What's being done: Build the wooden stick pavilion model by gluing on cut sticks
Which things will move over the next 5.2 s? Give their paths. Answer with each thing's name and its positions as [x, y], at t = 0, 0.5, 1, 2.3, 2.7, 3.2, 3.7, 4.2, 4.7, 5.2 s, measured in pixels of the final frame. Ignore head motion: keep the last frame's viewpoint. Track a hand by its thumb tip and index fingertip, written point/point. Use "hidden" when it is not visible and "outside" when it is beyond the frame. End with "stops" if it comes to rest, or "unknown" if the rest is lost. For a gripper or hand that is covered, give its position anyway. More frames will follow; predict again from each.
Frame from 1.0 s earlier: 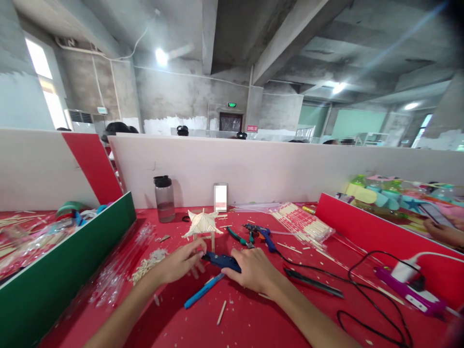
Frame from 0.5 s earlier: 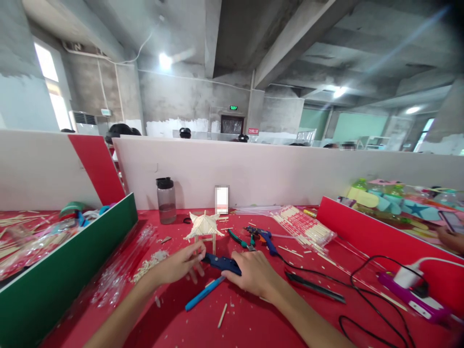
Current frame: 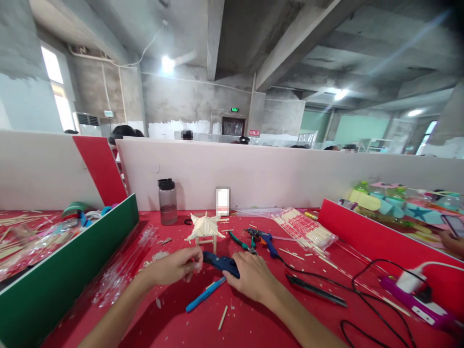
dark blue cutting pliers: [223, 264] [225, 267] [225, 270] [225, 264] [224, 263] [227, 277] [226, 276] [224, 264] stops
light blue utility knife: [206, 295] [206, 295] [206, 295] [203, 311] [199, 306] stops
small cut wooden stick piece: [200, 259] [201, 264] [206, 270] hidden hidden [217, 260] [218, 260] [182, 225] stops
left hand: [203, 263]/[198, 269] [205, 269]/[201, 274] [209, 271]/[206, 276] [207, 286]/[209, 288] [209, 278]/[207, 283] [223, 260]/[218, 258] [222, 256]/[217, 258] [183, 224]/[183, 227] stops
right hand: [227, 270]/[233, 266] [229, 276]/[236, 260] [225, 280]/[233, 258] [215, 298]/[216, 294] [208, 298]/[213, 292] [219, 266]/[220, 265] [222, 260]/[222, 263] [211, 291]/[211, 290] [214, 300]/[212, 301] [215, 297]/[214, 300]

